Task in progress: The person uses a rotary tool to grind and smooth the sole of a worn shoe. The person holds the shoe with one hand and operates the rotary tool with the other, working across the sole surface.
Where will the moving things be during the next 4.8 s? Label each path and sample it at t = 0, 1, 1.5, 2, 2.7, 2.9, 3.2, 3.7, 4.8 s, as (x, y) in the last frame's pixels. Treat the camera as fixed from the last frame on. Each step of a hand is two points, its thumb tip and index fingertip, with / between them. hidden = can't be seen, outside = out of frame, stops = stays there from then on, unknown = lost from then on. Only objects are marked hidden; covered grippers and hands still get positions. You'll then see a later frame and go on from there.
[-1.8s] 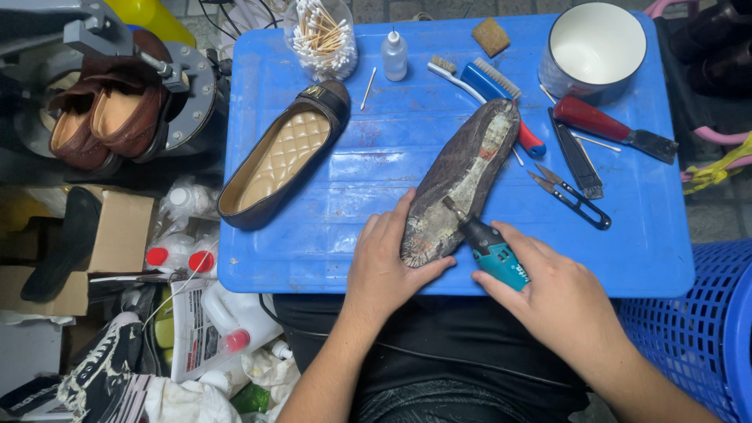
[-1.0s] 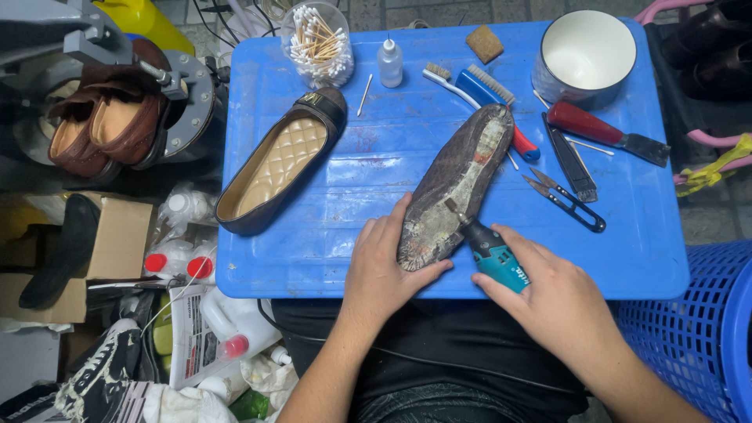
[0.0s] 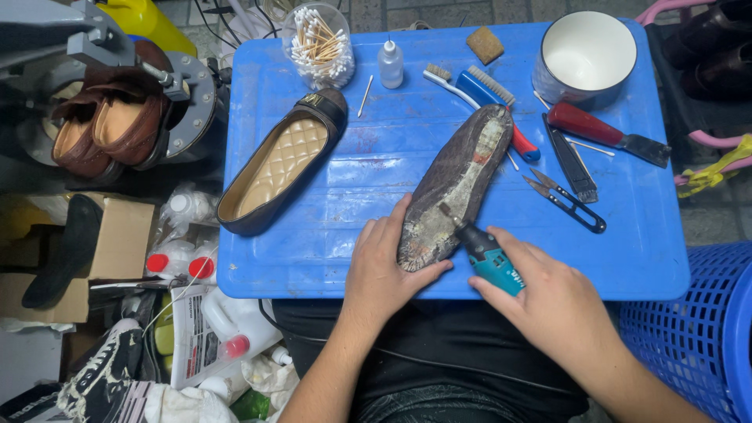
teal and black rotary tool: (496, 267) (499, 267) (518, 241) (509, 248) (509, 242) (511, 240) (507, 247) (506, 267) (475, 247)
left hand: (451, 269)/(405, 192) (449, 270)/(404, 193) (449, 269)/(405, 192) (450, 267)/(405, 191) (450, 268)/(407, 191) (451, 266)/(406, 192) (452, 269)/(407, 191) (439, 255)/(403, 184) (439, 258)/(401, 186)
right hand: (475, 284)/(495, 229) (480, 287)/(493, 231) (500, 259)/(519, 205) (491, 267)/(505, 213) (490, 261)/(505, 204) (490, 257)/(510, 203) (483, 264)/(501, 209) (486, 286)/(489, 225) (464, 268)/(460, 209)

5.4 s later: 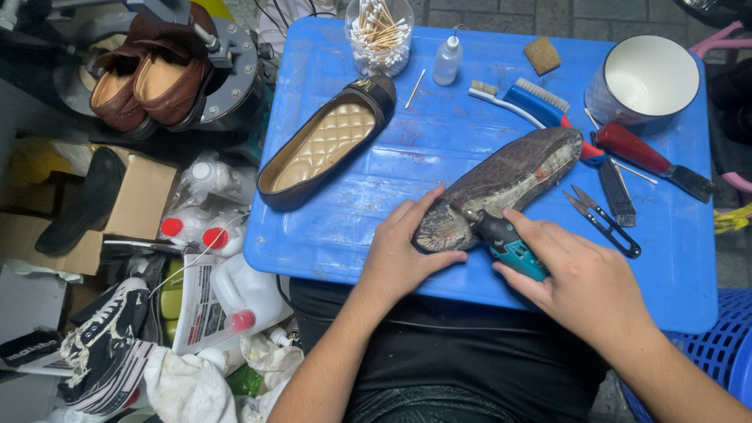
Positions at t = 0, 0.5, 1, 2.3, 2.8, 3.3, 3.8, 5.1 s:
worn brown shoe with stripped sole: (497, 189) (497, 187) (497, 187) (500, 186) (488, 182) (494, 182) (450, 179) (389, 214)
teal and black rotary tool: (516, 254) (512, 257) (509, 262) (517, 267) (561, 267) (566, 270) (569, 274) (567, 269)
left hand: (467, 262)/(441, 186) (468, 260)/(442, 185) (468, 260)/(442, 185) (467, 260)/(437, 189) (434, 218)/(429, 192) (454, 257)/(419, 181) (410, 228)/(386, 158) (436, 235)/(389, 158)
right hand: (500, 270)/(507, 211) (498, 276)/(503, 218) (493, 281)/(498, 221) (496, 285)/(506, 228) (569, 274)/(523, 229) (574, 277)/(520, 228) (581, 288)/(531, 236) (541, 273)/(542, 226)

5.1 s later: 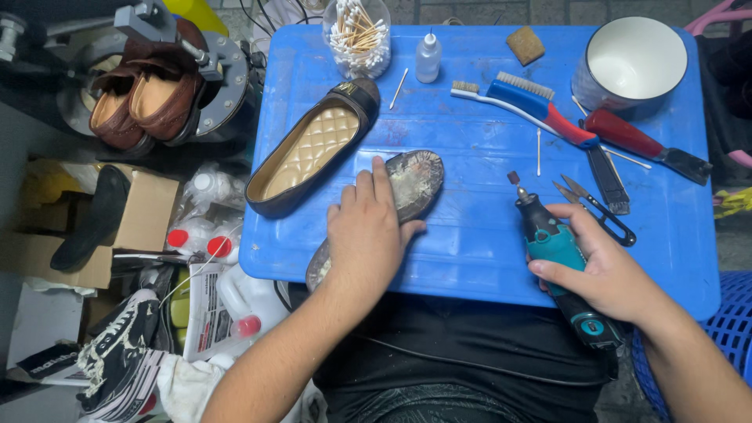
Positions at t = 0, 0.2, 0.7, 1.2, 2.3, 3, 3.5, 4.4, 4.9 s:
teal and black rotary tool: (558, 261) (537, 256) (511, 243) (508, 240) (496, 243) (501, 243) (495, 245) stops
left hand: (424, 234)/(372, 161) (421, 223)/(394, 147) stops
right hand: (532, 266)/(532, 219) (506, 267)/(522, 219) (483, 258)/(489, 207) (477, 253)/(483, 201) (468, 265)/(472, 206) (472, 264)/(478, 204) (469, 265)/(474, 205) stops

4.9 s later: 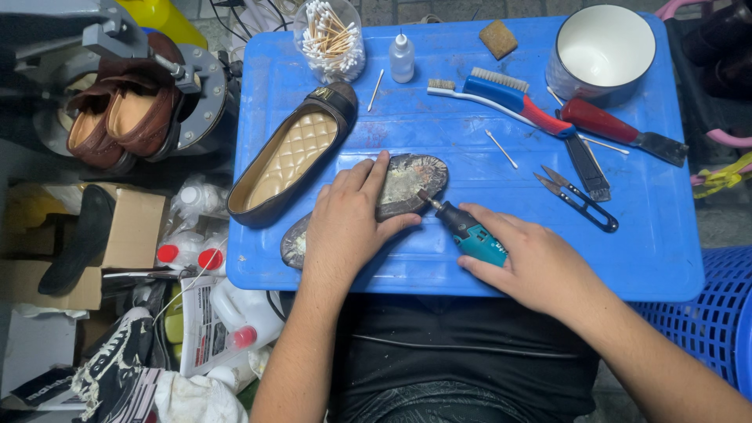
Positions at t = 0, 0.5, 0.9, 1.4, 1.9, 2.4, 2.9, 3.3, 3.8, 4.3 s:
teal and black rotary tool: (481, 243) (479, 244) (505, 236) (505, 252) (500, 256) (498, 258) (492, 267) (492, 263) (503, 251) (497, 257)
left hand: (421, 225)/(381, 151) (420, 225)/(382, 151) (418, 234)/(384, 156) (412, 250)/(394, 164) stops
right hand: (462, 264)/(460, 204) (461, 265)/(456, 203) (477, 256)/(482, 195) (476, 271)/(485, 213) (472, 275)/(482, 214) (468, 269)/(479, 209) (465, 284)/(475, 226) (463, 276)/(475, 216) (474, 269)/(486, 211) (467, 270)/(475, 210)

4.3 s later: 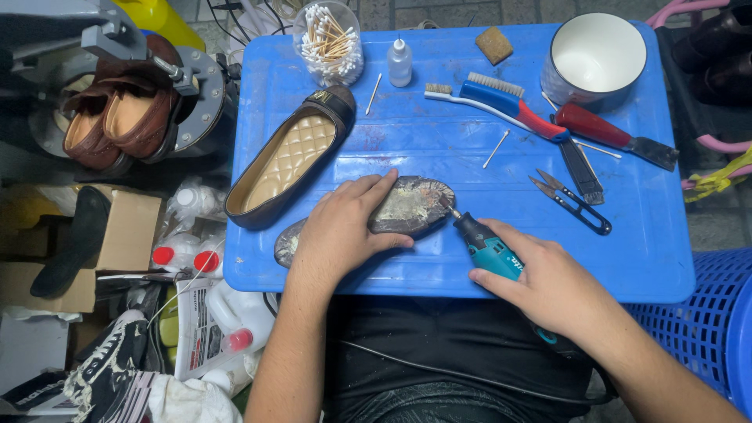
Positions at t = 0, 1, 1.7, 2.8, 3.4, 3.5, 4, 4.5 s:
teal and black rotary tool: (496, 258) (491, 264) (482, 273) (500, 274) (528, 268) (523, 271) (520, 273) (516, 273)
left hand: (412, 250)/(393, 167) (413, 251)/(392, 170) (416, 251)/(395, 170) (407, 259)/(397, 175) (433, 256)/(411, 185) stops
right hand: (466, 272)/(474, 212) (467, 283)/(477, 226) (452, 292)/(460, 229) (471, 293)/(479, 236) (506, 290)/(504, 230) (498, 293)/(503, 236) (489, 291)/(495, 230) (488, 292)/(492, 232)

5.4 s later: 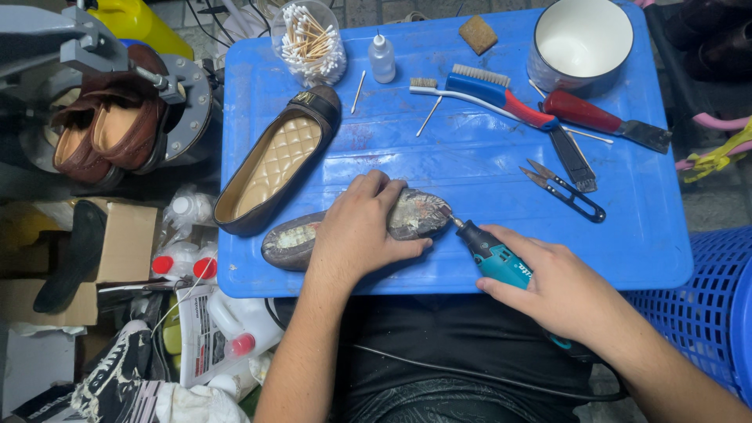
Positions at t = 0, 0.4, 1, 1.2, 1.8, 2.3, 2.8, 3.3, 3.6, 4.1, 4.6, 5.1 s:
worn brown shoe with stripped sole: (356, 230) (357, 231) (358, 234) (357, 235) (356, 242) (417, 271) (429, 278) stops
teal and black rotary tool: (498, 269) (499, 269) (487, 277) (492, 274) (509, 269) (505, 304) (500, 313) (492, 317) (492, 314) (488, 314) (487, 315) (483, 319)
left hand: (424, 251)/(398, 182) (425, 250)/(399, 183) (425, 252)/(398, 183) (424, 252)/(397, 183) (388, 267)/(362, 186) (436, 304)/(382, 248) (437, 314)/(399, 253) stops
right hand: (474, 286)/(482, 224) (470, 287)/(477, 225) (461, 297)/(466, 234) (465, 291)/(472, 228) (481, 280)/(496, 231) (479, 323)/(489, 255) (478, 332)/(487, 264) (469, 335)/(478, 270) (470, 333)/(477, 263) (465, 332)/(474, 266) (465, 333)/(474, 268) (461, 335)/(469, 269)

